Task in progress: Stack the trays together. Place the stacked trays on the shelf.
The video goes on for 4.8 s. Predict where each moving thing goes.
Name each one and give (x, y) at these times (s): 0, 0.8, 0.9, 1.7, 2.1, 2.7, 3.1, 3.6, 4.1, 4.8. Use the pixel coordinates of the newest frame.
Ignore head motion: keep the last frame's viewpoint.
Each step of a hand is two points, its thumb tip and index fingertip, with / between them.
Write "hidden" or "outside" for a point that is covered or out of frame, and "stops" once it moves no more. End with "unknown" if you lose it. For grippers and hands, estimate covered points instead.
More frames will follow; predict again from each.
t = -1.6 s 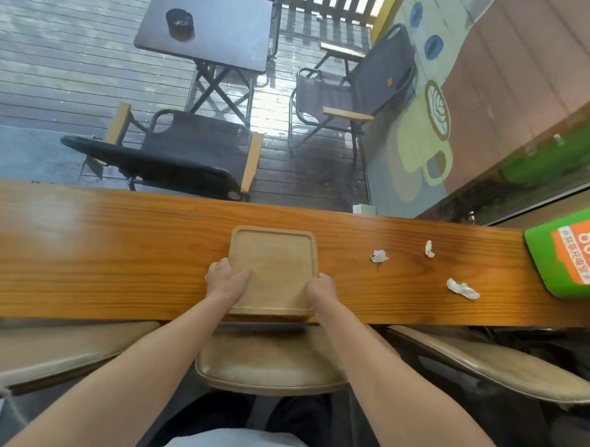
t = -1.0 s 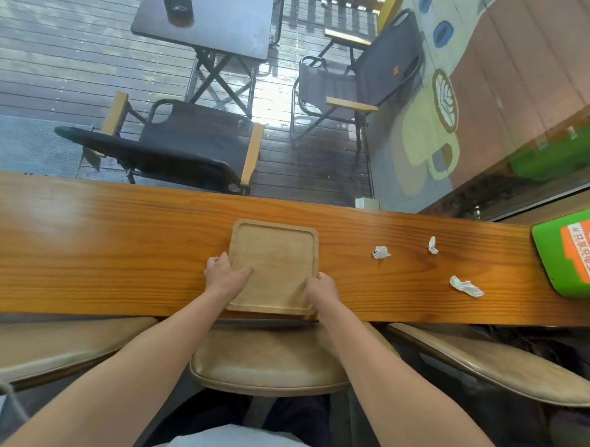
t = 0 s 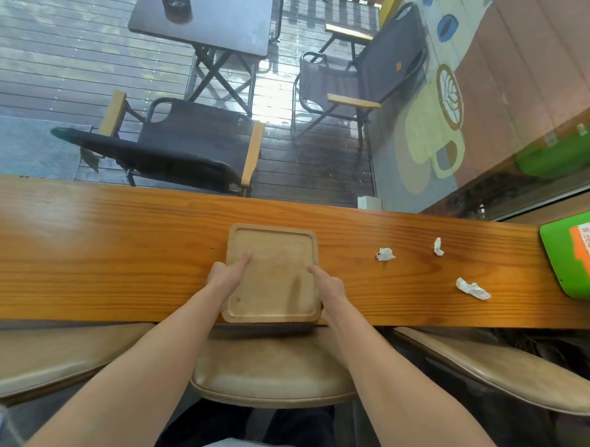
stack of wooden trays: (272, 274) (311, 234) (324, 238) outside outside outside outside outside outside outside
left hand: (251, 250)/(227, 267) (294, 189)/(279, 208) (311, 191)/(292, 211) outside outside outside outside outside outside outside
right hand: (305, 266)/(318, 280) (347, 220)/(345, 239) (363, 228)/(362, 249) outside outside outside outside outside outside outside

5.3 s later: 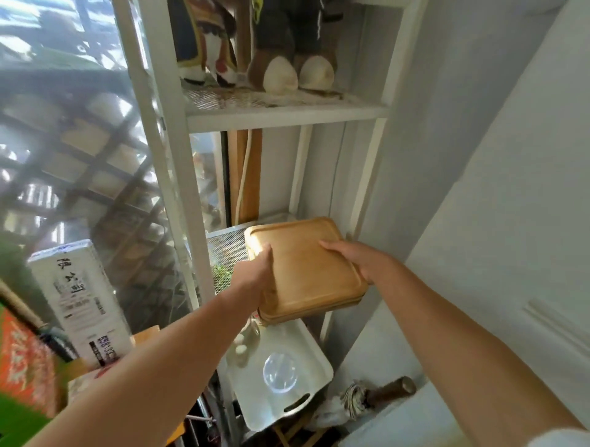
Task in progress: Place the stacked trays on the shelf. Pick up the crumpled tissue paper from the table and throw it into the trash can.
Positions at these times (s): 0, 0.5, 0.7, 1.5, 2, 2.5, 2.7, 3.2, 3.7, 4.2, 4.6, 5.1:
stack of wooden trays: (304, 267) (273, 248) (270, 251) (264, 258) (265, 256) (264, 256) (255, 253) (255, 253) (255, 253) hidden hidden hidden
left hand: (268, 244)/(261, 271) (237, 237)/(241, 249) (230, 247)/(229, 254) (226, 254)/(222, 262) (226, 257)/(224, 262) (240, 274)/(227, 270) (254, 284)/(234, 276) outside unknown
right hand: (314, 242)/(322, 252) (286, 223)/(290, 236) (284, 229)/(286, 238) (284, 234)/(287, 239) (286, 232)/(292, 237) (279, 246)/(291, 238) (274, 254)/(284, 255) outside/(173, 437) outside outside outside outside

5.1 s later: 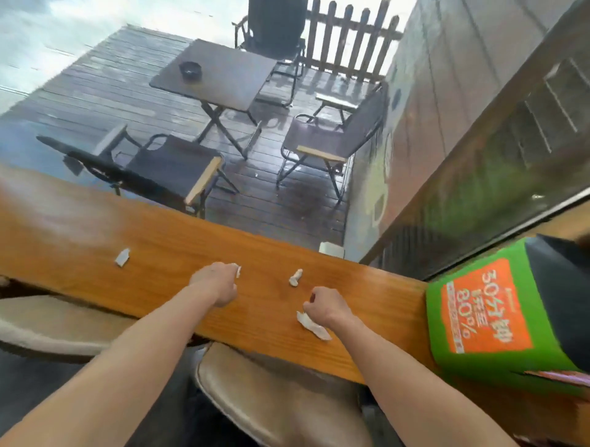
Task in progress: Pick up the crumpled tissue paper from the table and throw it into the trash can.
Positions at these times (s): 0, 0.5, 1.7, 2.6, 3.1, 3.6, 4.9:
left hand: (233, 280)/(235, 274) (241, 263)/(245, 261) (277, 288)/(288, 287) (141, 262)/(129, 249) (119, 259)/(130, 258) (136, 246)/(129, 256) outside/(415, 429)
right hand: (305, 301)/(310, 303) (309, 315)/(318, 314) (313, 317)/(308, 314) (218, 274)/(232, 254) (222, 280)/(218, 278) (215, 278)/(206, 282) outside

